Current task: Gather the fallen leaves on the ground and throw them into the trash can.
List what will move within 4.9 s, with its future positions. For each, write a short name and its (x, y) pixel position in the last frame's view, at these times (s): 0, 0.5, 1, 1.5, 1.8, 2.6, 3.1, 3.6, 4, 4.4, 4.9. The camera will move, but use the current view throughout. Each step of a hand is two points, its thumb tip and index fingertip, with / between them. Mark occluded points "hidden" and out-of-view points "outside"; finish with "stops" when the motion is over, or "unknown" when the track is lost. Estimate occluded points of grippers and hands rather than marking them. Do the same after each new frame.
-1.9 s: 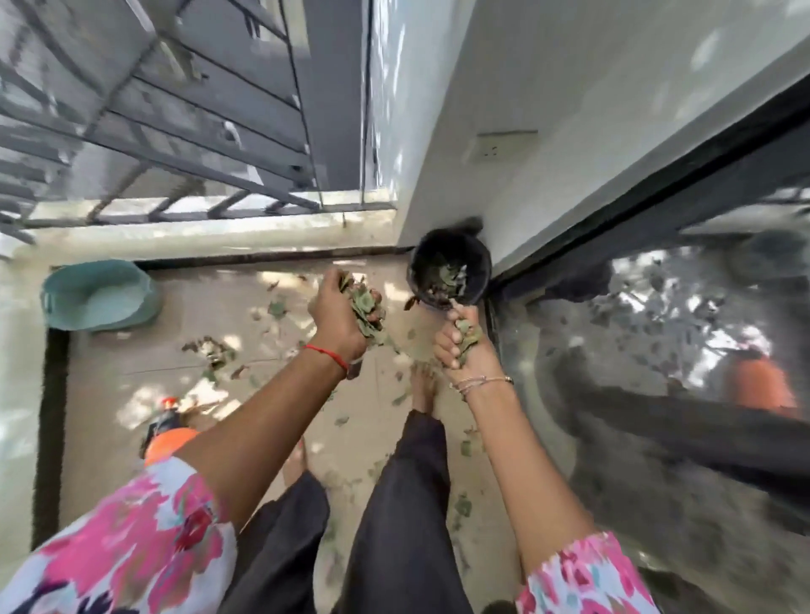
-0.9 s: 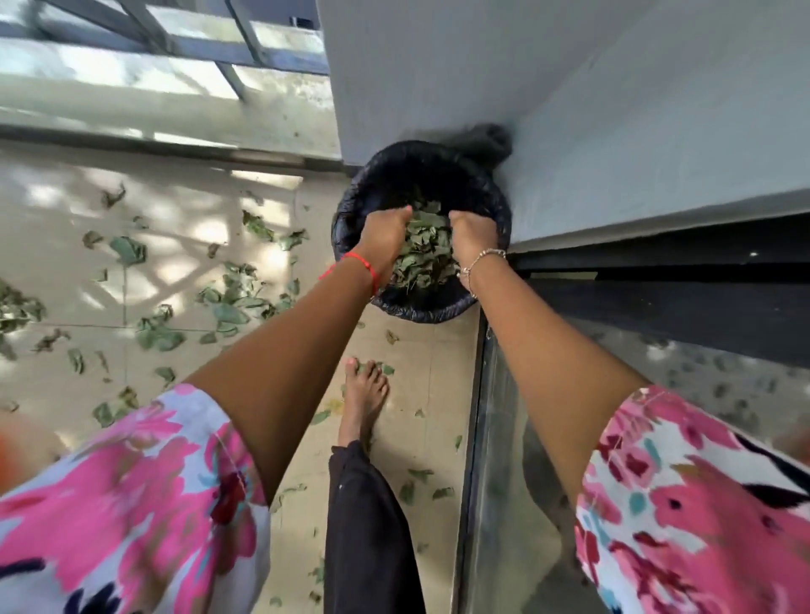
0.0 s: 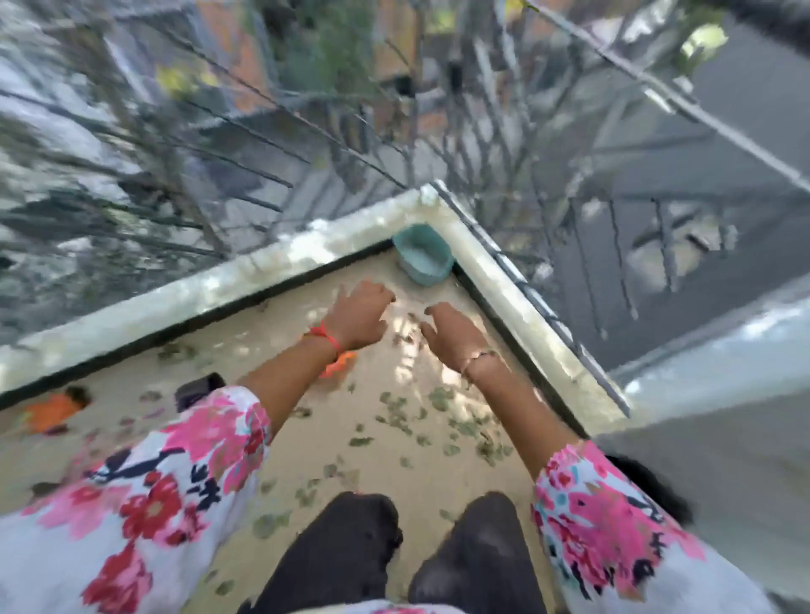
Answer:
pile of green leaves: hidden hidden (129, 461) (129, 461) (129, 461) (129, 461) (133, 453) (132, 444) (136, 442) (139, 439) (131, 442)
left hand: (384, 321)/(391, 297) (84, 376)/(77, 346) outside outside outside (139, 443)/(114, 440) (146, 437)/(125, 436) (135, 428)/(119, 428) (136, 440)/(121, 439) (149, 435)/(133, 433) (130, 441)/(112, 441)
right hand: (422, 320)/(429, 311) (129, 343)/(144, 329) (50, 418)/(71, 402) outside outside (127, 387)/(137, 363) (152, 375)/(148, 358) (135, 395)/(125, 384) (179, 370)/(180, 351) (182, 383)/(174, 361) (127, 415)/(119, 408)

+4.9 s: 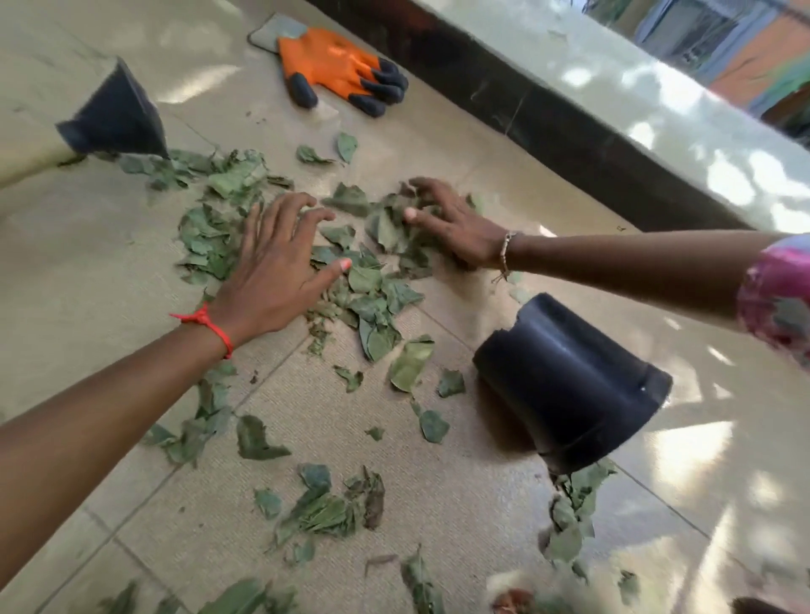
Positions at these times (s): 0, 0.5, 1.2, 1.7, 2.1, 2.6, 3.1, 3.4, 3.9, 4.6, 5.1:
pile of green leaves: (342, 260) (302, 256) (267, 259) (257, 253) (261, 254) (255, 293) (281, 300) (294, 303) (274, 312) (249, 328) (242, 315)
left hand: (347, 260)/(328, 215) (244, 221)/(212, 179) (212, 203)/(146, 139) (176, 174)/(155, 147) (209, 187)/(202, 152) (194, 221)/(231, 218) (248, 256)/(249, 219) (261, 265)/(255, 224) (243, 254)/(257, 230) (211, 268)/(226, 229) (219, 260)/(243, 258)
right hand: (407, 213)/(405, 186) (298, 187)/(305, 157) (213, 186)/(220, 135) (208, 181)/(212, 145) (195, 188)/(205, 150) (297, 179)/(307, 185) (363, 234)/(393, 218) (440, 244)/(494, 248) (297, 226)/(306, 200) (287, 334)/(340, 263) (214, 289)/(232, 264)

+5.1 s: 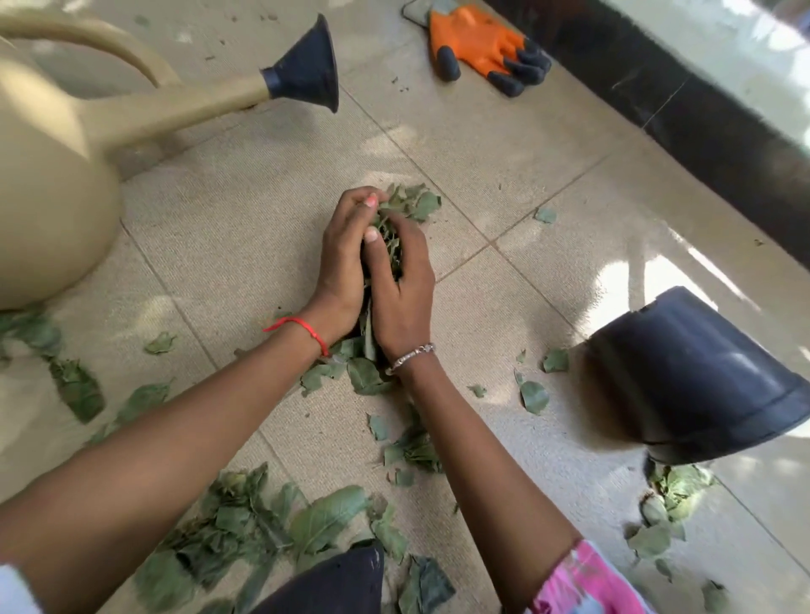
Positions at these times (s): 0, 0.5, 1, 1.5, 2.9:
pile of green leaves: (382, 260) (340, 277) (319, 283) (297, 310) (248, 322)
left hand: (377, 206)/(393, 208) (349, 221)/(371, 217) (330, 229)/(312, 234) (294, 250)/(268, 255) (202, 266)/(177, 277)
right hand: (372, 230)/(377, 213) (358, 211)/(353, 198) (333, 203)/(355, 168) (331, 259)/(317, 249) (258, 244)/(256, 216)

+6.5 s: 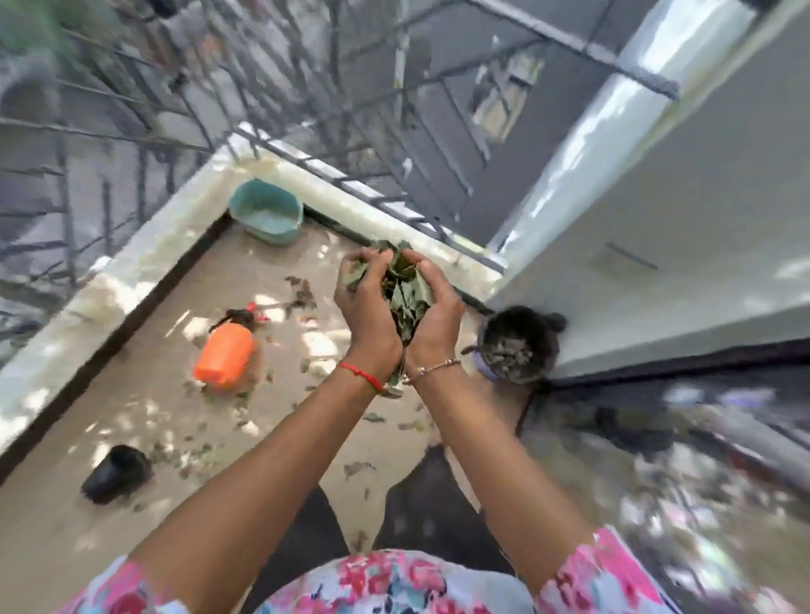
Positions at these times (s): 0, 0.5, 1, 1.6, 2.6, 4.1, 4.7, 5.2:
pile of green leaves: (401, 291) (568, 322) (531, 342) (521, 340) hidden hidden hidden hidden
left hand: (392, 260)/(382, 263) (559, 317)/(556, 313) (533, 318)/(517, 323) (478, 324)/(477, 316) outside outside outside outside

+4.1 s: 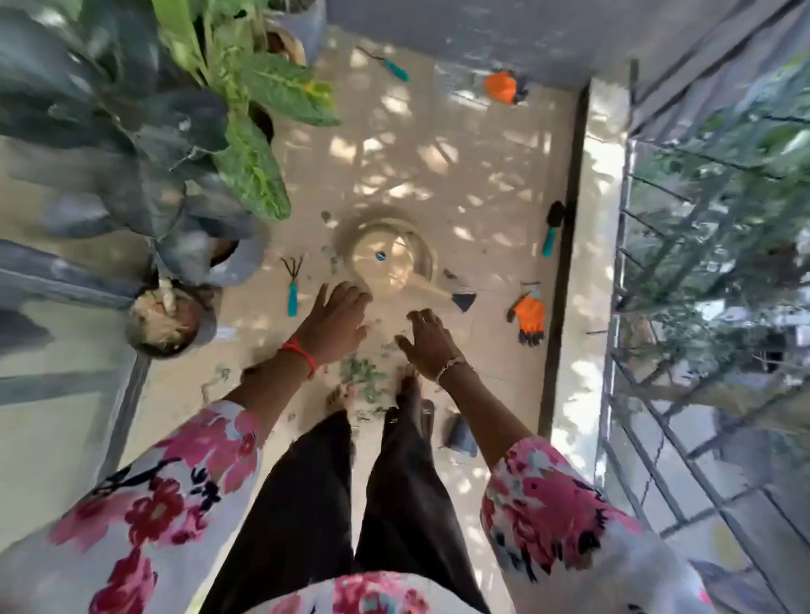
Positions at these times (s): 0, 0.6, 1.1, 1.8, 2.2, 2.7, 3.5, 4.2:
bunch of green leaf scraps: (362, 377) (362, 377) (362, 377) (362, 377) (362, 377) (362, 377) (365, 317) (360, 324)
left hand: (366, 320)/(368, 286) (337, 313)/(334, 297) (329, 286)/(314, 271) (318, 281)/(312, 267) (321, 287)/(315, 274) (321, 287)/(318, 272) (347, 304)/(352, 293) (349, 321)/(354, 313)
right hand: (397, 334)/(410, 315) (345, 310)/(347, 300) (322, 253)/(325, 240) (324, 267)/(323, 265) (325, 250)/(336, 248) (328, 282)/(328, 272) (349, 314)/(350, 300) (370, 320)/(371, 311)

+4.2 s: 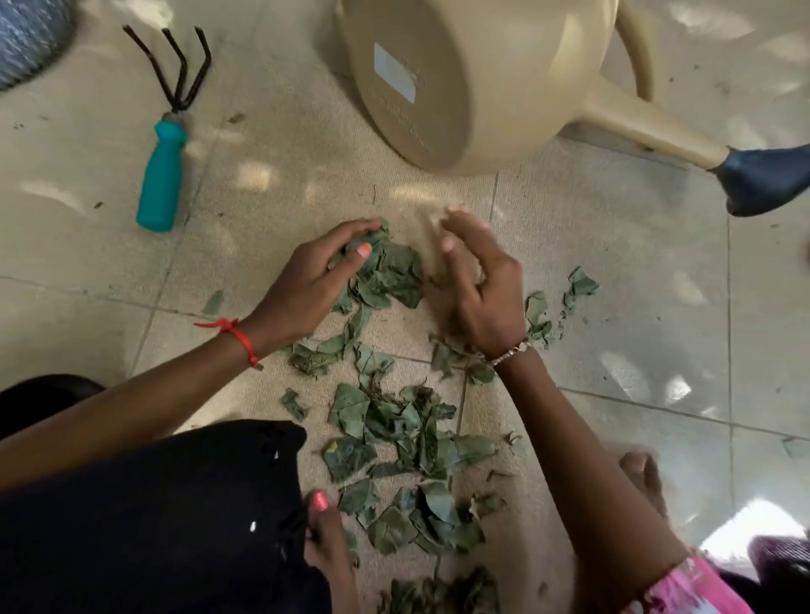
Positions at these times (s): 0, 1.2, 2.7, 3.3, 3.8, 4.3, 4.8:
bunch of green leaf scraps: (382, 297) (361, 344) hidden (287, 309) (262, 282) (230, 272) (205, 266)
left hand: (370, 243)/(385, 219) (306, 302)/(276, 255) unknown
right hand: (447, 240)/(442, 216) (396, 323)/(415, 254) unknown

